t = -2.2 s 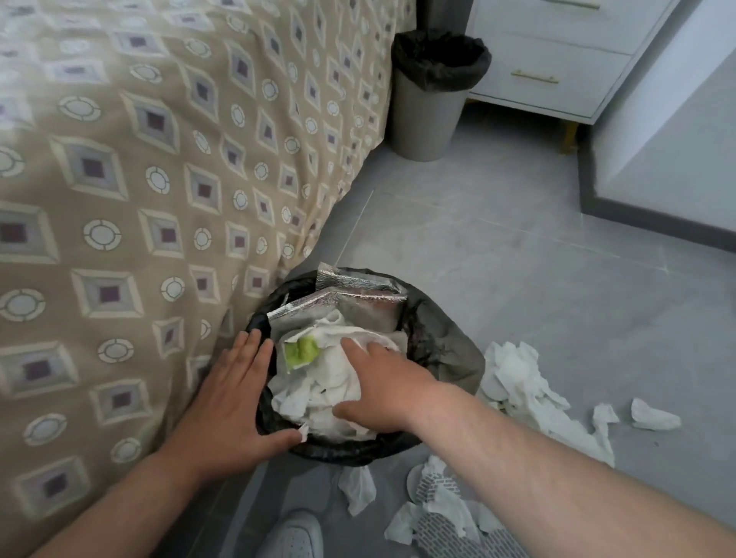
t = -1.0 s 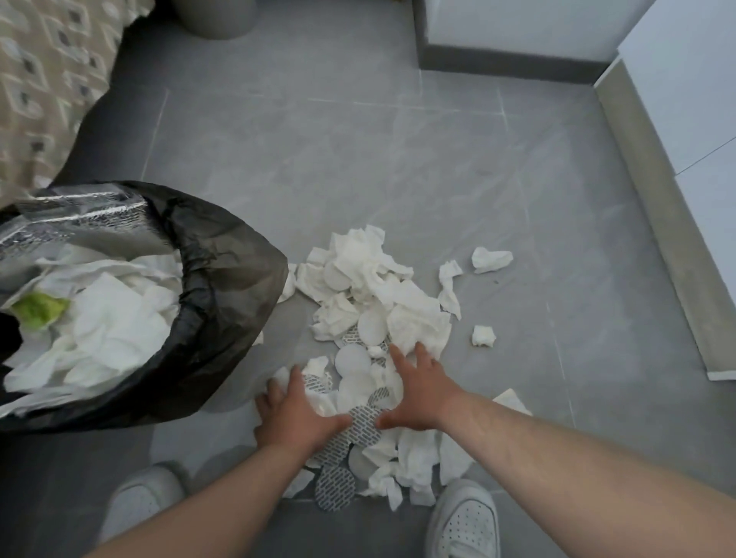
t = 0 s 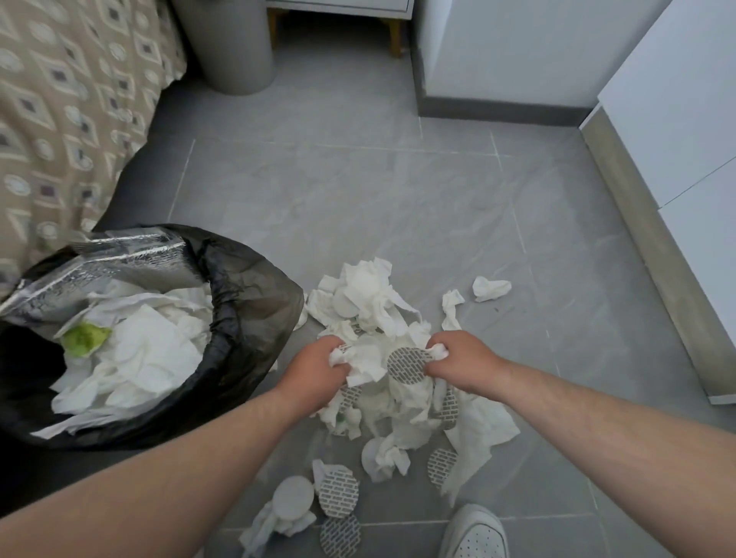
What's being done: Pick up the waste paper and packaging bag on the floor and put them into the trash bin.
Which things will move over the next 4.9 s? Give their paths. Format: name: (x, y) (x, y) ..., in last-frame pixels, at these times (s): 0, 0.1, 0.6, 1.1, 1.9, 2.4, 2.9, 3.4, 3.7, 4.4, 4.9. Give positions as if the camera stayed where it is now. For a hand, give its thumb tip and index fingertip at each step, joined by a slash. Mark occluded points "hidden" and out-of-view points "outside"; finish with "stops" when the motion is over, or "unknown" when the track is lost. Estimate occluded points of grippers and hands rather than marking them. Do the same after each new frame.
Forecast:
bunch of crumpled tissues and seals: (357, 366) (361, 360) (274, 292) (104, 345) (117, 345) hidden hidden hidden hidden hidden hidden
tissues with printed round seals: (420, 374) (423, 369) (421, 310) (360, 260) (196, 206) (107, 327) (115, 311) (156, 320) stops
tissues with a white disc: hidden hidden hidden hidden hidden hidden hidden hidden hidden (359, 348) (376, 365)
left hand: (347, 363)/(349, 351) (349, 354)/(353, 338) (275, 274)/(280, 261) (85, 336)/(96, 308) (54, 349)/(54, 304) outside/(6, 328) outside/(4, 324) (4, 358)/(13, 313) (123, 318)/(140, 270) (380, 389)/(397, 335) (371, 379)/(369, 374)
right hand: (425, 366)/(428, 363) (430, 360)/(431, 357) (438, 298)/(440, 300) (358, 238)/(351, 228) (176, 173)/(179, 145) (117, 328)/(123, 324) (93, 373)/(128, 290) (85, 363)/(122, 296) (255, 312)/(258, 287) (454, 468)/(455, 403) (469, 424)/(459, 414)

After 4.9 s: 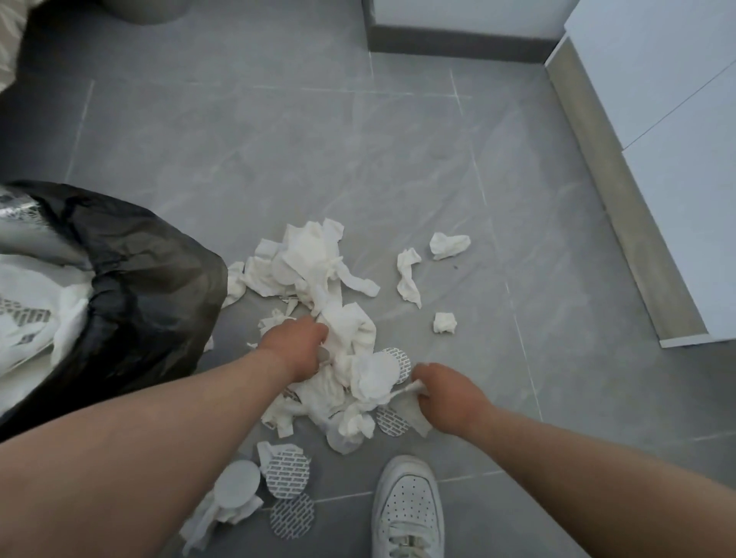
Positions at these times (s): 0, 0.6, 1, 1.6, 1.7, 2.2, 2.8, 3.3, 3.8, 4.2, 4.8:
tissues with a white disc: (322, 336) (316, 341) (311, 320) outside outside (8, 324) outside hidden hidden hidden hidden
flat white tissue sheets: (412, 400) (390, 380) (409, 335) (146, 216) (139, 242) (113, 257) outside outside (37, 304) stops
left hand: (318, 351)/(316, 346) (310, 353)/(310, 345) (307, 337)/(304, 320) outside outside outside outside outside outside (153, 468)/(189, 400) (339, 321)/(341, 278)
right hand: (424, 390)/(414, 380) (395, 377)/(395, 352) (411, 331)/(423, 332) (182, 222)/(201, 199) (166, 230)/(185, 209) (129, 246)/(147, 228) (41, 289)/(30, 247) outside outside (344, 314)/(342, 289) (374, 432)/(339, 383)

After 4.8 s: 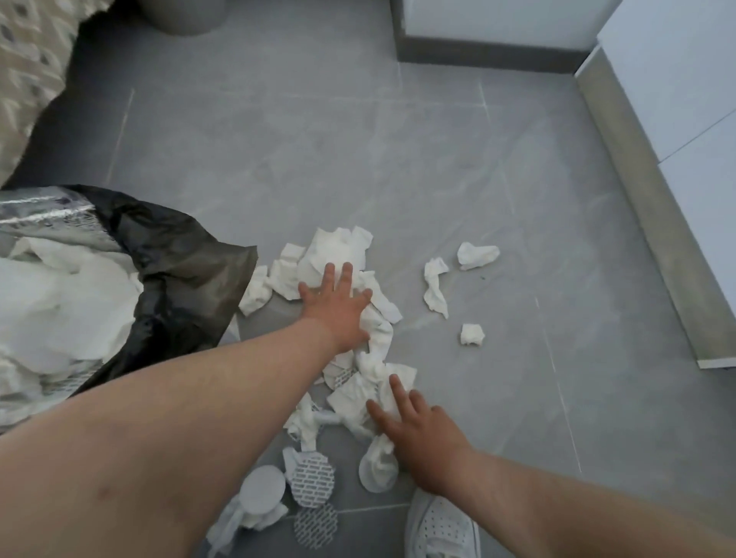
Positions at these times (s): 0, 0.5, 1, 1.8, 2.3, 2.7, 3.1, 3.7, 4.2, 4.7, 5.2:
large crumpled tissue wad: (333, 255) (314, 296) (347, 270) outside outside hidden hidden hidden hidden hidden hidden
crumpled tissue with printed seal: (374, 397) (380, 417) (407, 333) (168, 244) (175, 229) (138, 262) (46, 300) (92, 308) (92, 308) hidden hidden
handful of white tissue scraps: hidden hidden hidden hidden hidden hidden hidden hidden (253, 298) (300, 300) (307, 325)
left hand: (366, 330)/(368, 286) (330, 336)/(347, 313) (346, 280)/(354, 267) outside (53, 352)/(59, 308) outside outside outside (281, 424)/(313, 325) (349, 305)/(292, 276) (321, 341)/(325, 338)
right hand: (400, 444)/(366, 392) (422, 438)/(399, 419) (417, 341)/(420, 330) (143, 238)/(149, 226) (117, 226)/(133, 207) (81, 268)/(78, 249) outside (8, 378)/(9, 283) (437, 313)/(441, 288) (441, 330)/(458, 304) (464, 336)/(448, 331)

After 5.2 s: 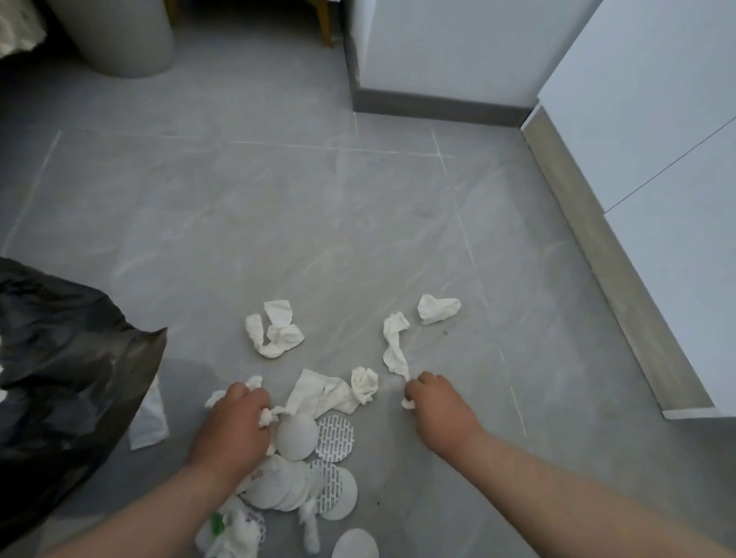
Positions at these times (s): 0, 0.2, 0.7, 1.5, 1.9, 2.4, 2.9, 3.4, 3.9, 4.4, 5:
handful of white tissue scraps: (247, 403) (253, 402) (264, 407) (284, 422) (252, 379) outside outside outside hidden hidden hidden
bunch of small tissue scraps: (409, 400) (417, 317) (367, 318) (325, 399) (342, 340) outside (15, 327) (2, 332) outside outside outside
left hand: (264, 421)/(268, 418) (255, 424)/(268, 410) (309, 442)/(274, 374) (277, 428)/(267, 434) (248, 425)/(249, 412) outside outside outside outside outside outside
right hand: (428, 404)/(412, 397) (417, 335)/(411, 328) (347, 347)/(358, 304) (328, 408)/(328, 414) (331, 375)/(336, 377) outside outside outside outside outside (226, 403)/(245, 351)

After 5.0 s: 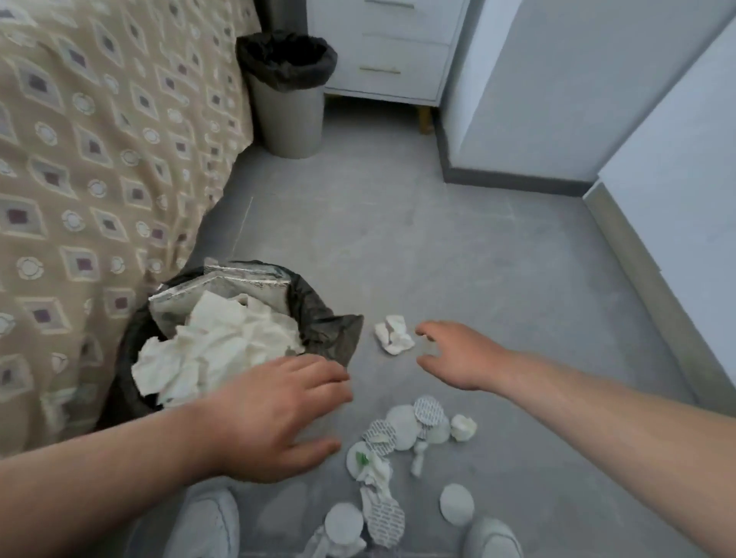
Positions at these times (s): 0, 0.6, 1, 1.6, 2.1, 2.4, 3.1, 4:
round seals with green-marked tissue: (371, 469) (371, 469) (391, 473) (378, 446) (399, 415) (396, 342) (213, 333) (205, 316)
white round seals with paper scrap: (435, 420) (435, 420) (426, 415) (424, 429) (455, 386) (429, 323) (333, 320) (241, 317)
left hand: (338, 443)/(348, 395) (388, 525)/(382, 428) (417, 512)/(392, 432) (386, 474)/(394, 457) (393, 421)/(403, 419) (398, 345)/(402, 358) (238, 379)/(226, 355) (186, 400)/(161, 351)
right hand: (416, 354)/(417, 331) (455, 450)/(427, 394) (404, 468)/(398, 408) (440, 449)/(415, 429) (461, 386)/(445, 383) (441, 332)/(422, 330) (334, 326)/(322, 285) (258, 314)/(241, 276)

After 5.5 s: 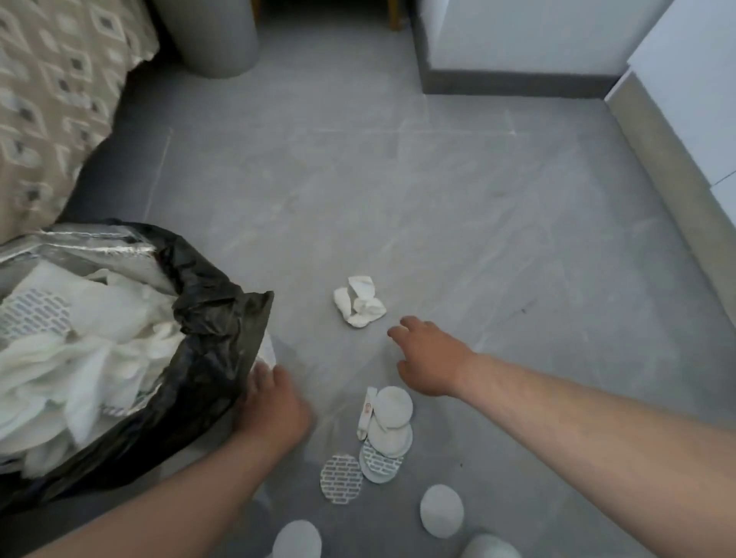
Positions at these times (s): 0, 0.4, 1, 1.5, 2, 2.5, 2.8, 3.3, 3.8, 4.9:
white wrapper with round seal: (266, 351) (278, 369) (306, 468) (369, 500) (356, 443) (123, 357) outside (51, 334) outside hidden
crumpled tissue with stacked seals: (359, 301) (362, 316) (376, 419) (372, 449) (384, 381) (370, 355) (312, 387) (225, 341) (129, 330) (107, 358)
left hand: (297, 397)/(278, 376) (295, 418)/(302, 404) (354, 494)/(326, 431) (353, 542)/(361, 499) (347, 430)/(352, 419) (94, 333)/(107, 356) outside (56, 373)/(60, 303) outside outside
right hand: (404, 357)/(394, 334) (376, 345)/(357, 327) (372, 480)/(350, 395) (380, 459)/(367, 429) (389, 392)/(385, 390) (370, 344)/(348, 335) (319, 389)/(310, 375) (200, 348)/(235, 328) (105, 321)/(80, 300) (92, 393)/(97, 348)

